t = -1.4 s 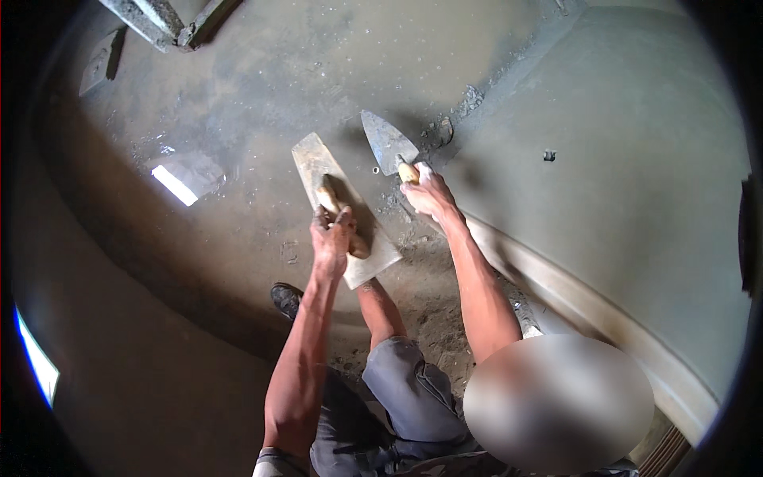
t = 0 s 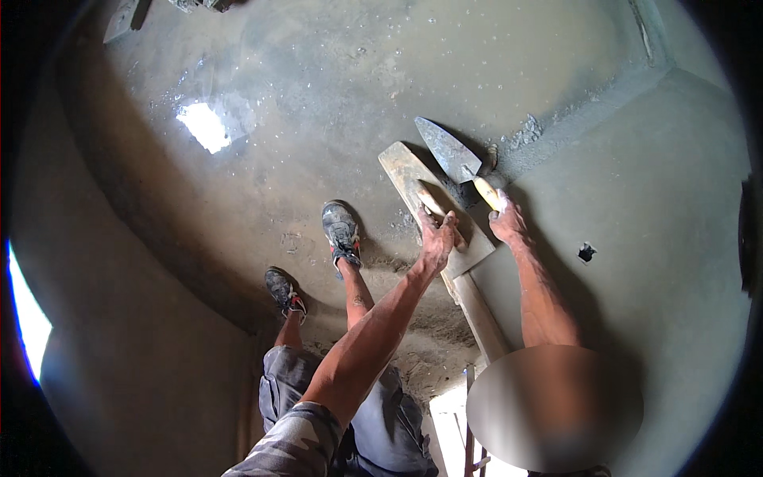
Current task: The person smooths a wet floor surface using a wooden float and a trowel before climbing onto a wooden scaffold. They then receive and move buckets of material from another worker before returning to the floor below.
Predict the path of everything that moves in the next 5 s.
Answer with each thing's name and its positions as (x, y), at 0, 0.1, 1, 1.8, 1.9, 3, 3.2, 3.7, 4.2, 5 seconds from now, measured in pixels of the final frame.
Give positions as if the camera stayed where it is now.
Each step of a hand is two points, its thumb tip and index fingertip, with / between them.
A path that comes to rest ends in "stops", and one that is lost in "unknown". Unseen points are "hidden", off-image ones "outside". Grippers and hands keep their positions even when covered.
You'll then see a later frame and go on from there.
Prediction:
wooden float: (434, 210) (438, 212) (458, 213) (458, 213) hidden hidden hidden hidden hidden hidden
pointed metal trowel: (459, 162) (462, 162) (480, 179) (480, 179) (480, 179) hidden hidden hidden hidden hidden
left hand: (455, 213)/(434, 203) (458, 212)/(439, 203) (407, 276)/(393, 264) unknown
right hand: (494, 213)/(500, 189) (496, 212)/(502, 187) (522, 225)/(529, 199) (237, 395)/(232, 343) (190, 423)/(206, 338) (229, 123)/(249, 127) (102, 33)/(113, 33) unknown

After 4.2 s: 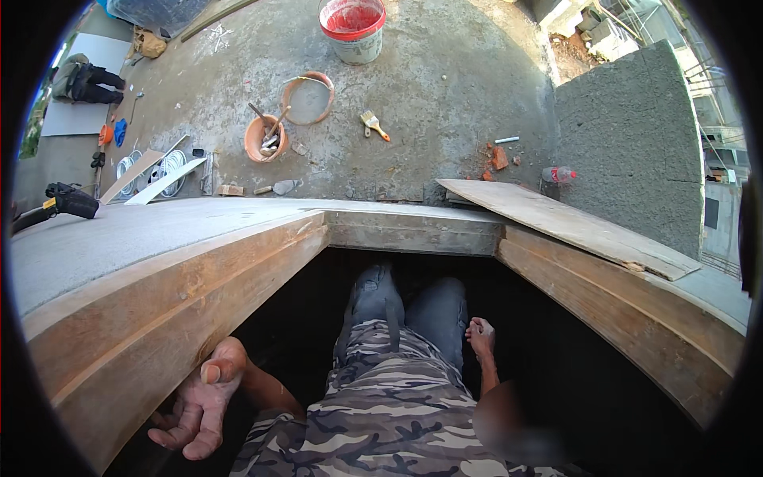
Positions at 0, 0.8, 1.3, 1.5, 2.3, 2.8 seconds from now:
left hand: (203, 367)/(181, 458) (151, 385)/(126, 439) (149, 379)/(127, 430) (141, 367)/(127, 420) (136, 368)/(127, 420) (131, 348)/(118, 405)
right hand: (472, 321)/(472, 318) (503, 302)/(502, 295) (474, 278)/(474, 267) (461, 254)/(468, 249) (462, 246)/(477, 246) (455, 248)/(464, 245)

